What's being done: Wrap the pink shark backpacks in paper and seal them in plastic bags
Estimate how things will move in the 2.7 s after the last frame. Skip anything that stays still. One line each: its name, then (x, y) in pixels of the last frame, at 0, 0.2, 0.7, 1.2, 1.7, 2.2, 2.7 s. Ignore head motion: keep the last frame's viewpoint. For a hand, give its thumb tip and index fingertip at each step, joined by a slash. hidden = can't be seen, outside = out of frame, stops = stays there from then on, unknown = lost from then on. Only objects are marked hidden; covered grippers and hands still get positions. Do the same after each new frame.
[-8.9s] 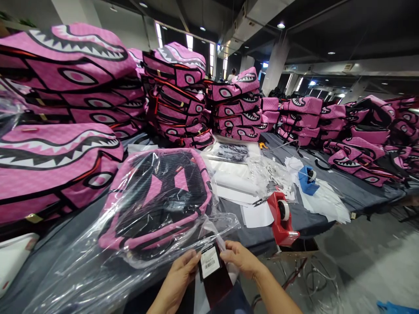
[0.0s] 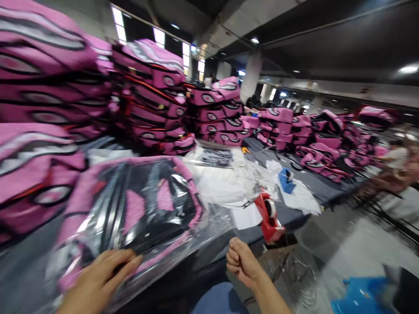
left hand: (143, 255)/(144, 261) (139, 255)/(128, 275) (139, 254)/(130, 273) (91, 292)/(91, 293) (85, 287)/(91, 287) (86, 285)/(86, 291) (90, 280)/(93, 287)
right hand: (233, 237)/(235, 245) (176, 253)/(189, 246) (178, 222)/(183, 218) (175, 270)/(156, 254) (285, 221)/(286, 224) (278, 218)/(280, 223) (244, 238)/(249, 247)

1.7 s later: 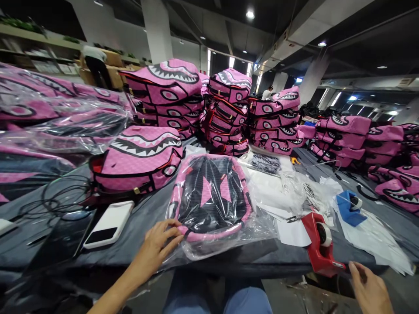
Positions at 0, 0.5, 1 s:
right hand: (348, 262)/(347, 265) (336, 252)/(338, 260) (291, 256)/(293, 269)

